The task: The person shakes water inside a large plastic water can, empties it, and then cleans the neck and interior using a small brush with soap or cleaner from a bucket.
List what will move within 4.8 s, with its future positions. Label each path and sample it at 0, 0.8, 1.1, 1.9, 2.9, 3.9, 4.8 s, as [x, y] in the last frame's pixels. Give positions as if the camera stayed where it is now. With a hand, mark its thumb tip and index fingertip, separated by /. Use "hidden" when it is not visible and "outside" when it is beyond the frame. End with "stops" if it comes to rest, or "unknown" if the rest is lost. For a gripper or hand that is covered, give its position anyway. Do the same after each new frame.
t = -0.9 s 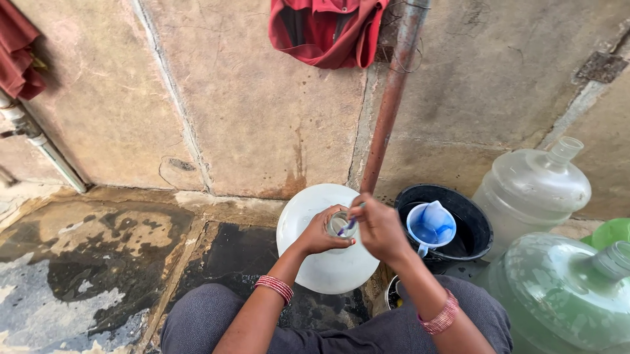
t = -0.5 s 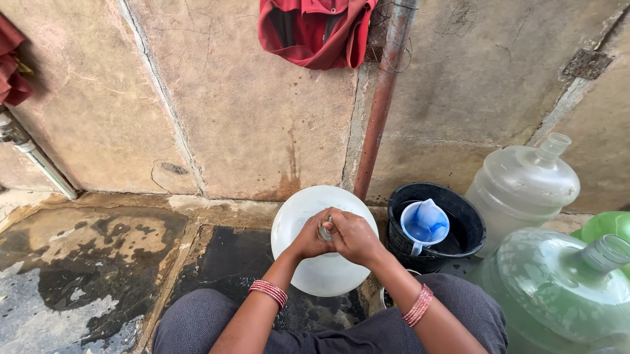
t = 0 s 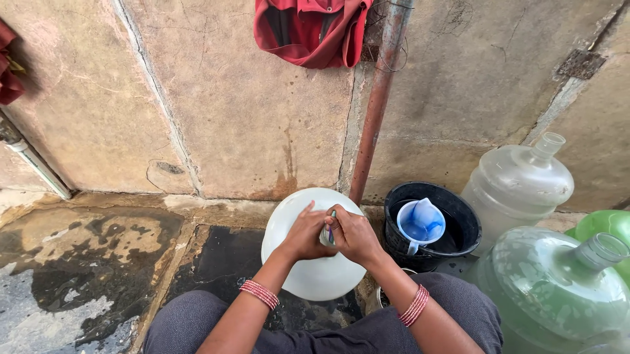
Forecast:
purple and teal toothbrush: [332, 227] [330, 222] [347, 220] hidden [331, 229] [349, 226] [334, 222]
left hand: [336, 248]/[338, 209] [342, 248]/[342, 212] [344, 247]/[340, 223] [340, 245]/[338, 222] [332, 256]/[338, 211] [342, 252]/[339, 228] [341, 251]/[341, 219]
right hand: [327, 219]/[332, 217] [326, 218]/[331, 217] [350, 212]/[350, 211] [335, 229]/[330, 222] [327, 224]/[330, 220] [351, 216]/[351, 219] [337, 224]/[334, 219]

